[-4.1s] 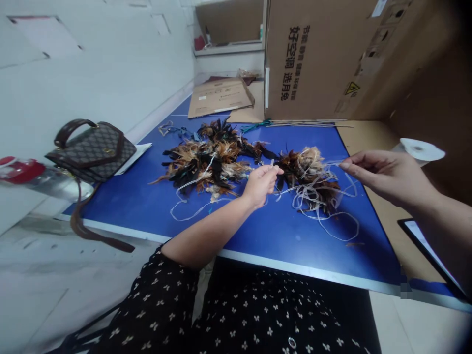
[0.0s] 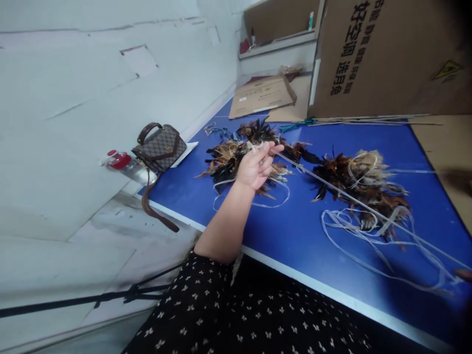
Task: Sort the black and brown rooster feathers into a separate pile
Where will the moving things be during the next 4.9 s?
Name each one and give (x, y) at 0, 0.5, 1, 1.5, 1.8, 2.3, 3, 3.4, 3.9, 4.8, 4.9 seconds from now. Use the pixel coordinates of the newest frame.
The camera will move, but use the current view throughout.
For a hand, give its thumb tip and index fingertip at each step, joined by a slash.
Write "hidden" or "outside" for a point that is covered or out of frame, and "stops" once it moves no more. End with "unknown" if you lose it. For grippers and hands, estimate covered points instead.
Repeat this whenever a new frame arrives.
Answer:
long white ribbon: (332, 189) (328, 178) (313, 189) (310, 186) (327, 184) (322, 187) (322, 188) (324, 191) stops
left hand: (268, 142)/(274, 145) (262, 138)/(266, 142) (305, 155)/(307, 163) (310, 164)/(297, 169) (324, 188)/(322, 190) (322, 191)/(318, 192) (333, 195)/(315, 191) (329, 196)/(318, 193) (332, 196)/(321, 193) (321, 199)/(321, 200) (321, 200)/(320, 200)

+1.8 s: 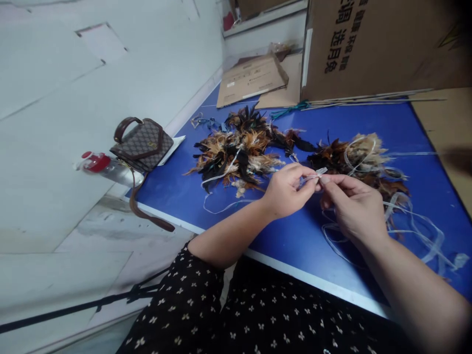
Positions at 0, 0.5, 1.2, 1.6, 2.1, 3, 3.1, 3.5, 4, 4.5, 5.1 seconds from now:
long white ribbon: (322, 175) (317, 178) (317, 180) (319, 183) (320, 183) (318, 184) (318, 184) (318, 181) stops
left hand: (319, 180)/(317, 182) (317, 183)/(313, 185) (329, 187)/(310, 183) (325, 189)/(313, 185) (328, 189)/(316, 185) (316, 192)/(316, 193) (316, 193)/(315, 194) (327, 187)/(313, 185) (324, 178)/(313, 173) (327, 186)/(316, 183) (326, 181)/(312, 185)
right hand: (320, 176)/(318, 183) (315, 183)/(314, 186) (318, 186)/(317, 183) (319, 189)/(320, 189) (319, 189)/(322, 190) (319, 192)/(322, 195) (319, 192)/(322, 195) (322, 191)/(322, 189) (325, 187)/(323, 186) (322, 188)/(320, 185) (324, 187)/(327, 182)

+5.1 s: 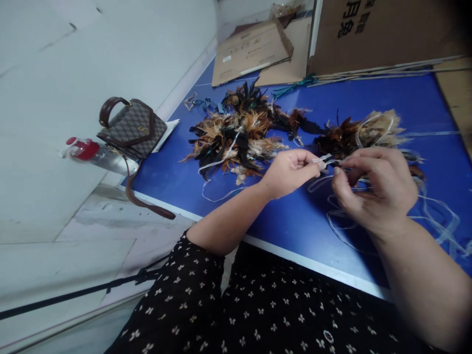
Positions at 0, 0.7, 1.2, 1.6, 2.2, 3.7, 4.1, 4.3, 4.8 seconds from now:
long white ribbon: (326, 163) (329, 170) (328, 168) (324, 170) (333, 169) (334, 168) (335, 168) stops
left hand: (337, 165)/(320, 169) (342, 174)/(320, 178) (346, 171)/(323, 174) (344, 172)/(319, 178) (330, 179)/(328, 179) (329, 172)/(325, 173) (327, 174)/(326, 173) (328, 173)/(327, 172) (324, 171)/(324, 170)
right hand: (334, 172)/(339, 166) (329, 177)/(335, 179) (332, 175)/(335, 177) (329, 178)/(329, 176) (330, 178)/(336, 181) (339, 174)/(340, 176) (339, 175)/(341, 177) (339, 172)/(341, 168) (348, 166)/(351, 157)

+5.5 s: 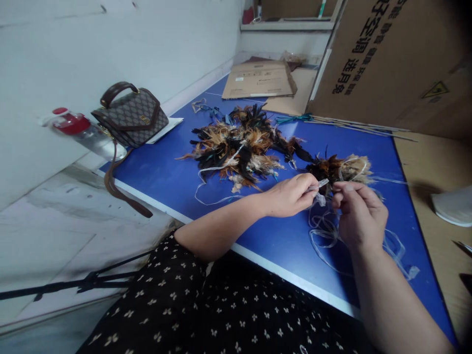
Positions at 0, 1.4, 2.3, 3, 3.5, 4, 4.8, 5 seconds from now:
long white ribbon: (322, 199) (370, 240) (381, 224) (383, 216) (396, 240) (355, 205) (328, 173) (336, 199)
left hand: (313, 194)/(314, 193) (380, 230)/(371, 204) (381, 200)/(369, 191) (325, 155)/(312, 159) (403, 232)/(394, 188) (284, 138)/(276, 141) (245, 120)/(239, 123) (262, 139)/(255, 125)
right hand: (340, 185)/(336, 186) (397, 222)/(378, 218) (430, 234)/(399, 206) outside/(459, 223) (431, 226)/(399, 219) (463, 251)/(440, 246) outside/(471, 236) (444, 239)/(421, 232)

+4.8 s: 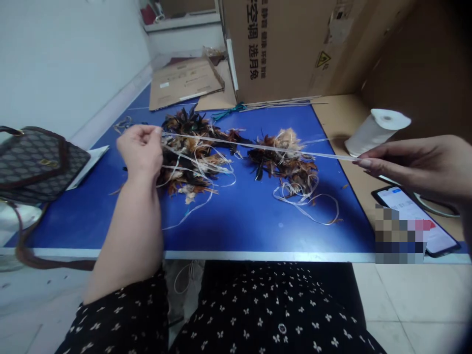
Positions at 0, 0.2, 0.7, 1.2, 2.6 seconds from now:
long white ribbon: (254, 152) (268, 172) (265, 180) (267, 182) (292, 161)
left hand: (164, 127)/(161, 132) (189, 141)/(178, 130) (274, 171)/(266, 176) (268, 168)/(267, 168) (298, 157)/(292, 159)
right hand: (360, 166)/(358, 163) (332, 174)/(330, 174) (276, 179)/(275, 163) (278, 171)/(281, 172) (294, 140)/(295, 144)

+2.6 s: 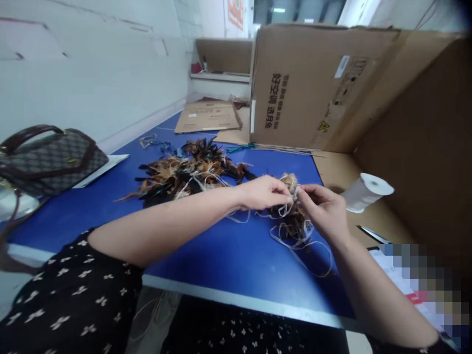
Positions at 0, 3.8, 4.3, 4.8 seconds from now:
long white ribbon: (291, 206) (294, 158) stops
strung bunch of beige, brown and black feathers: (291, 211) (291, 211) (294, 205) (285, 198)
left hand: (297, 205)/(291, 205) (337, 135)/(325, 137) (282, 196)/(285, 180) (263, 179)/(260, 161)

